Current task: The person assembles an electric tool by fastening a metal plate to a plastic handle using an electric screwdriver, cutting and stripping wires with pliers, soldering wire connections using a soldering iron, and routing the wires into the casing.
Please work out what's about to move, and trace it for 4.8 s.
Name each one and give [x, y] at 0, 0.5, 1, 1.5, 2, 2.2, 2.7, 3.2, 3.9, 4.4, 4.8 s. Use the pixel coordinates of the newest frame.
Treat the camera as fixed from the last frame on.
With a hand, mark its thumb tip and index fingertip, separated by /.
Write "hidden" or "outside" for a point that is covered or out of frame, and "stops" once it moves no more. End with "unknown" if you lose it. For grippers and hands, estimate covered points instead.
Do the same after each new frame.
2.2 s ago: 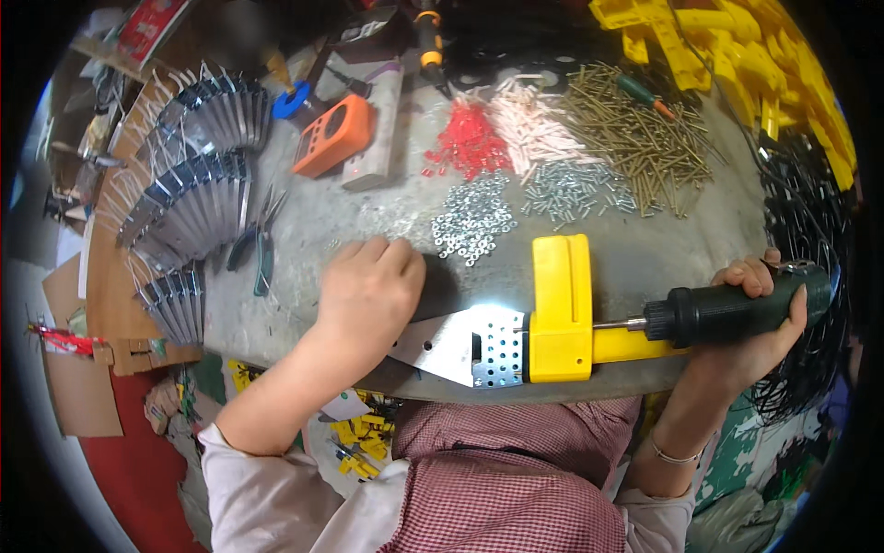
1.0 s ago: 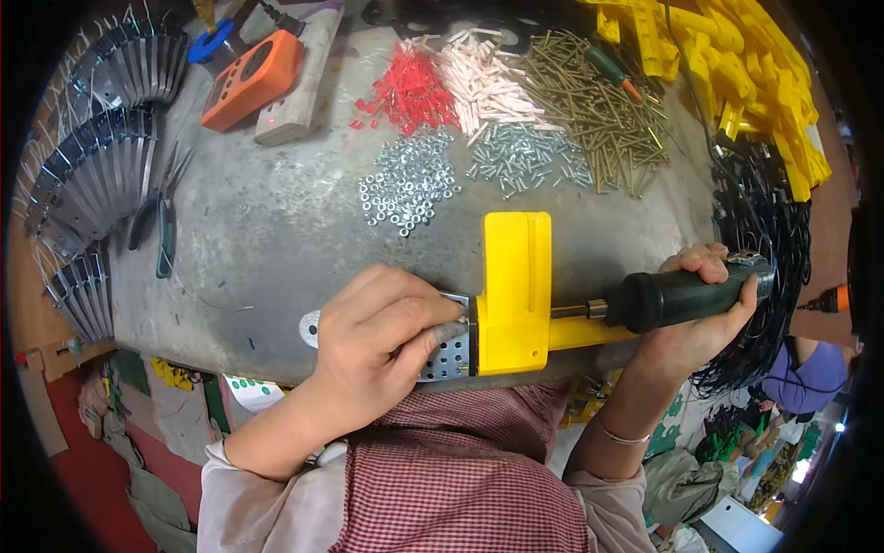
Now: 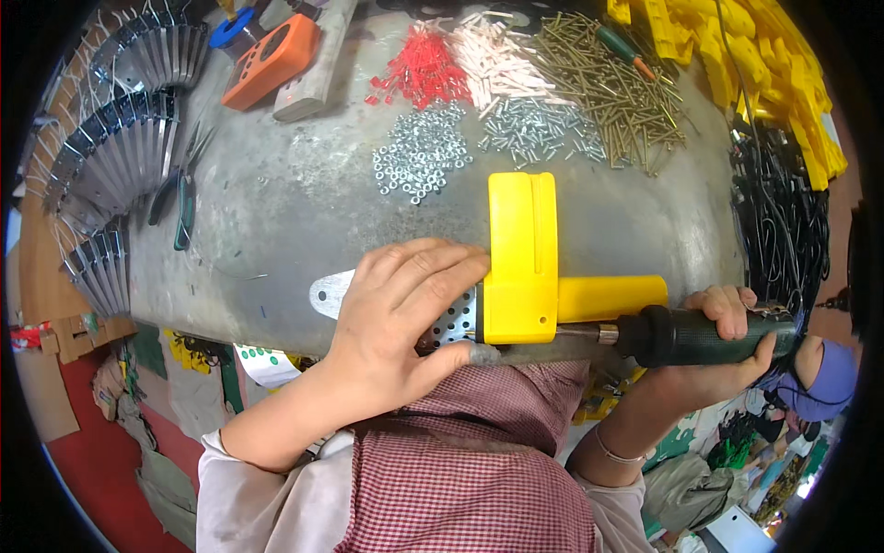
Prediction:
yellow plastic handle with metal plate: [495, 301] [498, 302] [498, 302] [498, 302] [496, 300] [495, 300] [490, 301] [488, 291] [477, 295] [380, 251] [405, 274]
dark green electric screwdriver: [698, 336] [692, 340] [696, 335] [697, 329] [698, 336] [698, 335] [697, 345] [757, 272] [753, 251] stops
left hand: [487, 354]/[476, 263] [394, 249]/[411, 205] [350, 205]/[358, 184] [364, 200]/[368, 187] [447, 353]/[448, 341] [441, 354]/[445, 338] [442, 352]/[454, 343] [435, 367]/[435, 277] [426, 338]/[446, 252] [338, 298]/[325, 216] [554, 483]/[596, 339]
right hand: [773, 333]/[752, 301] [761, 342]/[749, 304] [757, 338]/[746, 299] [761, 335]/[747, 296] [762, 340]/[746, 306] [768, 336]/[750, 301] [769, 335]/[751, 308] [786, 288]/[782, 252] [841, 244]/[842, 243] unknown

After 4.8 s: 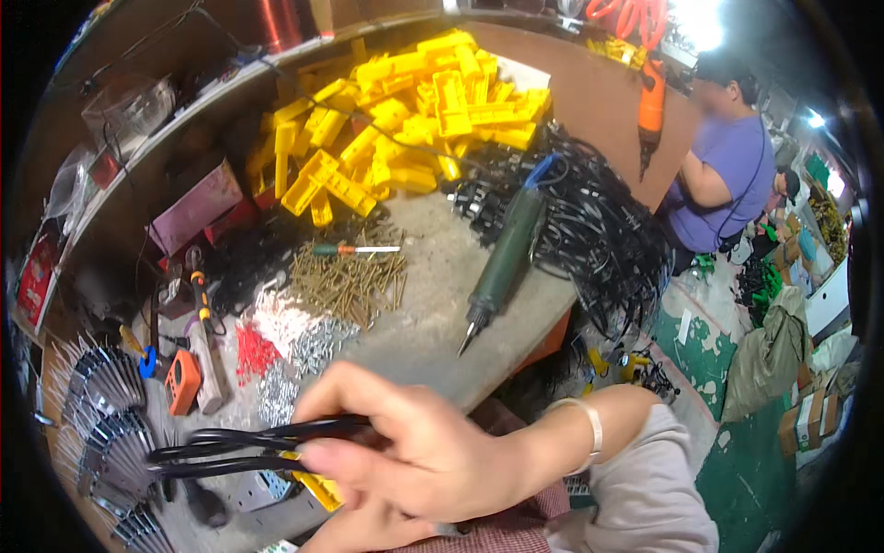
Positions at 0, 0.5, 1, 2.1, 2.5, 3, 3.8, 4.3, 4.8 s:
black power cord: [262, 442] [412, 322] [405, 325] [418, 330] [414, 333] [413, 333] stops
small white insulating sleeve: hidden hidden hidden [307, 397] hidden hidden [371, 392] [378, 401] [381, 416]
small white insulating sleeve: hidden hidden hidden hidden [285, 396] [285, 396] [306, 386] [285, 415] [287, 429]
left hand: [451, 522]/[422, 427] [390, 489]/[388, 473] [278, 402]/[274, 382] [303, 413]/[304, 394] [289, 417]/[291, 409] [296, 426]/[292, 417] [299, 395]/[297, 386] [302, 421]/[299, 410] [304, 436]/[299, 422]
right hand: [312, 465]/[297, 426] [430, 435]/[397, 397] [386, 426]/[383, 423] [346, 402]/[351, 404] [344, 414]/[351, 416] [346, 419]/[352, 420] [353, 415]/[359, 411] [347, 413]/[354, 415] [348, 429]/[355, 427]

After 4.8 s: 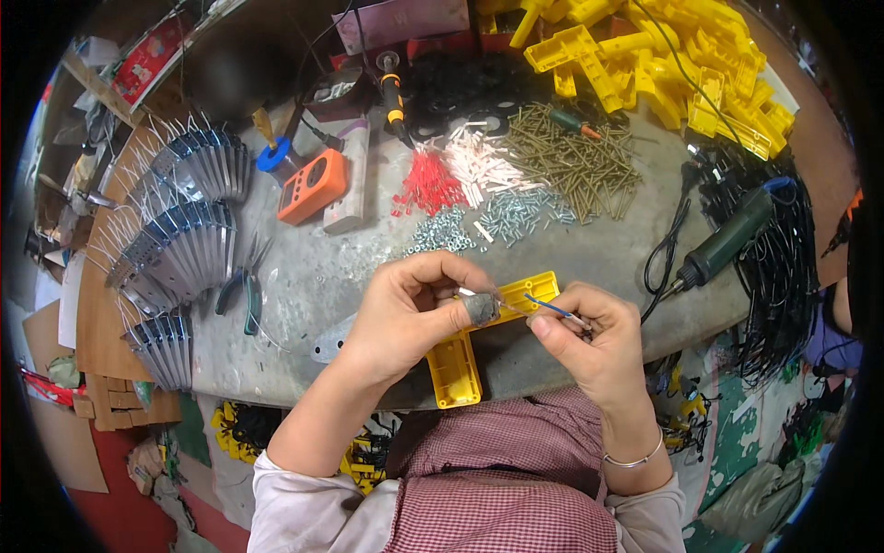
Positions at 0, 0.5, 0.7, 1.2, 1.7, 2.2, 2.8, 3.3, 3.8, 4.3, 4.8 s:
black power cord: [662, 257] [656, 259] [658, 261] [633, 271] [642, 275] [626, 279] [646, 267] [661, 276] [655, 283] [646, 291] [657, 285]
teal-handled needle-nose pliers: [247, 281] [247, 281] [247, 281] [247, 281] [247, 281] [244, 290] [249, 367] [505, 386] [523, 398] [521, 426] [509, 419]
small white insulating sleeve: [580, 326] [555, 338] [544, 337] hidden hidden hidden [561, 331] [601, 372] hidden hidden hidden
small white insulating sleeve: [467, 292] [545, 334] [557, 331] hidden hidden hidden hidden [613, 372] [622, 402] [632, 399] hidden
left hand: [484, 309]/[482, 289] [520, 343]/[512, 287] [493, 351]/[500, 326] [496, 416]/[468, 409] [282, 391]/[284, 393] [248, 314]/[238, 297] [241, 399]/[260, 374] [475, 444]/[497, 393] [507, 453]/[493, 425] [504, 479]/[508, 433] [485, 477]/[508, 430]
right hand: [535, 322]/[540, 323] [556, 340]/[564, 329] [561, 341]/[567, 331] [527, 405]/[531, 393] [581, 357]/[581, 355] [530, 341]/[536, 335] [522, 329]/[531, 327] [556, 356]/[574, 359] [571, 369]/[578, 370] [578, 401]/[581, 394] [577, 395]/[568, 384]

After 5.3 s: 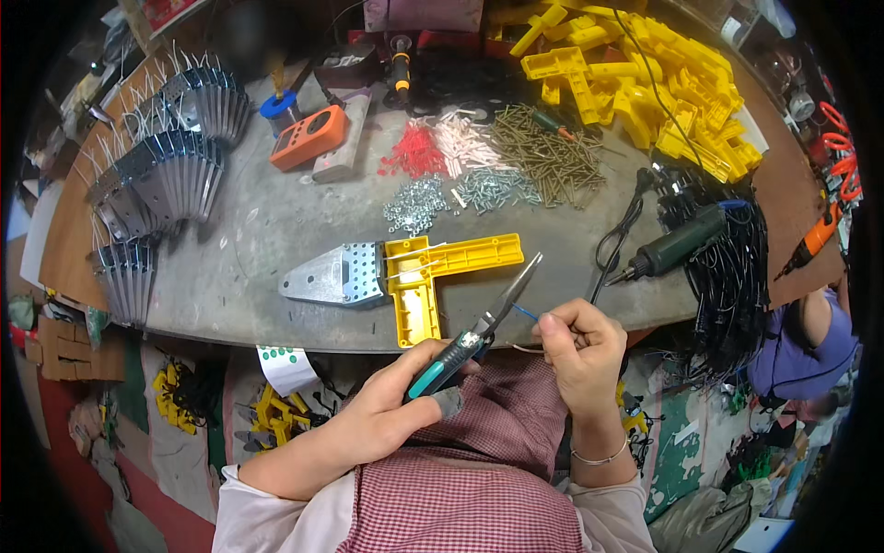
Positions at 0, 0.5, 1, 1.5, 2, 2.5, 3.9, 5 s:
black power cord: [615, 242] [612, 246] [607, 244] [595, 234] [604, 224] [602, 216] [608, 222] [621, 225]
teal-handled needle-nose pliers: [475, 339] [477, 348] [468, 356] [272, 270] [218, 256] stops
small red indicator light with leads: hidden hidden hidden hidden hidden hidden [381, 172] [475, 211]
left hand: [445, 402]/[467, 353] [446, 411]/[465, 353] [430, 405]/[445, 365] [267, 324]/[282, 288] [325, 200]/[328, 185] [385, 159]/[389, 156] [360, 171]/[364, 166] [446, 229]/[425, 219]
right hand: [540, 318]/[539, 333] [525, 324]/[531, 329] [515, 334]/[522, 343] [525, 311]/[518, 307] [519, 260]/[514, 269] [533, 274]/[542, 268] [488, 292]/[498, 294] [475, 254]/[472, 252]

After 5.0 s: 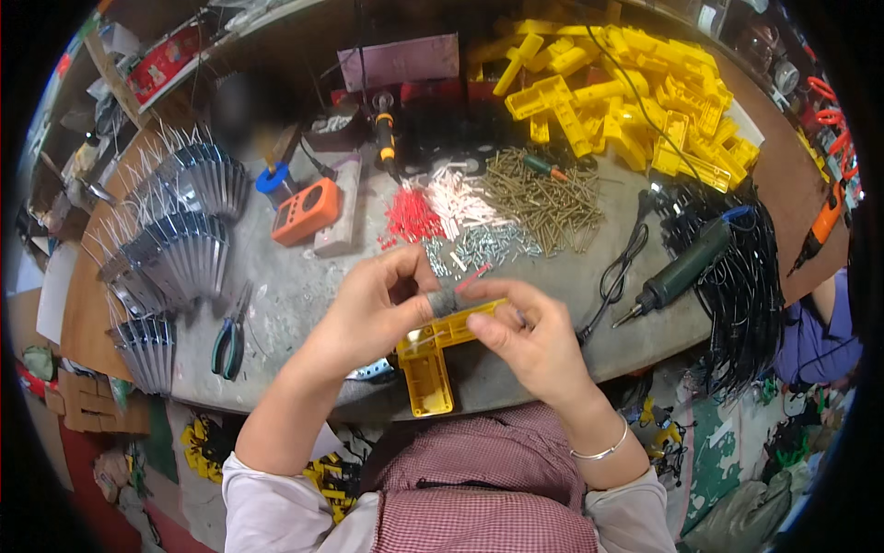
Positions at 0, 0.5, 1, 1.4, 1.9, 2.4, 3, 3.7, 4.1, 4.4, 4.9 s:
black power cord: [617, 274] [556, 284] [547, 290] [540, 293] [544, 293] [549, 293] [536, 295] [521, 302] [523, 302] stops
small red indicator light with leads: [470, 279] [417, 321] [423, 337] [428, 349] [433, 363] [412, 344] [424, 358] [439, 375] [444, 391] [437, 389] [426, 387]
left hand: [443, 301]/[422, 293] [424, 363]/[421, 324] [393, 346]/[396, 330] [419, 353]/[421, 336] [412, 361]/[419, 346] [412, 358]/[417, 342] [414, 360]/[419, 342] [418, 375]/[417, 363] [417, 383]/[423, 370] [419, 385]/[425, 367] [411, 381]/[424, 368]
right hand: [474, 324]/[471, 320] [462, 339]/[466, 335] [452, 362]/[458, 356] [458, 352]/[453, 341] [454, 349]/[463, 350] [458, 344]/[456, 331] [445, 351]/[448, 344] [449, 357]/[453, 351] [449, 370]/[449, 370] [451, 367]/[458, 357] [448, 380]/[452, 369]

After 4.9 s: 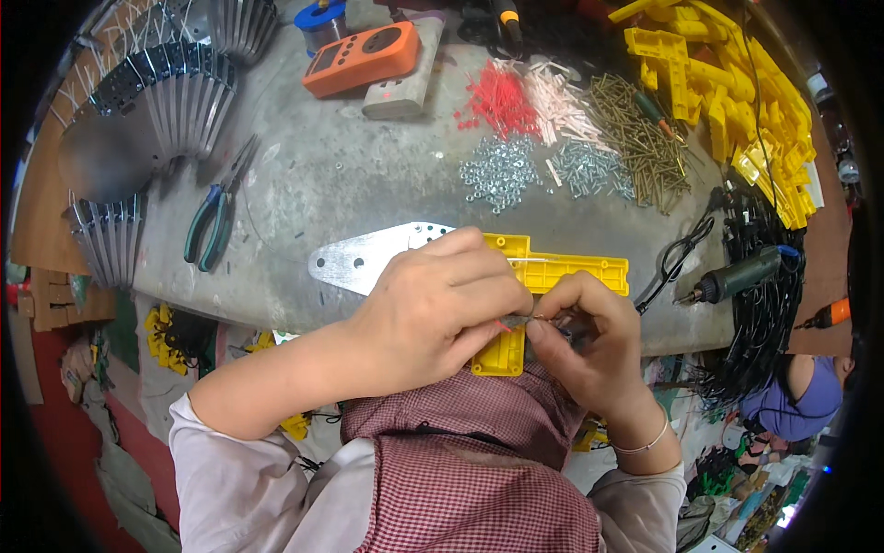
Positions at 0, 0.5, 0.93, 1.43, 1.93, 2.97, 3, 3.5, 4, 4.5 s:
yellow plastic handle with metal plate: [500, 252] [500, 252] [513, 293] [515, 297] [510, 298] [511, 302] [509, 303] [495, 348] [492, 346] [513, 314]
left hand: [482, 316]/[512, 305] [481, 268]/[508, 238] [493, 262]/[506, 242] [490, 277]/[509, 259] [475, 278]/[506, 265] [492, 292]/[509, 271] [493, 292]/[511, 270] [495, 299]/[520, 284] [493, 303]/[513, 294] [494, 305]/[514, 293]
right hand: [530, 323]/[542, 312] [556, 270]/[564, 244] [547, 285]/[543, 263] [552, 277]/[555, 262] [581, 332]/[589, 314] [537, 289]/[537, 279] [538, 287]/[538, 280] [538, 290]/[539, 291] [537, 314]/[539, 301] [538, 315]/[543, 292]

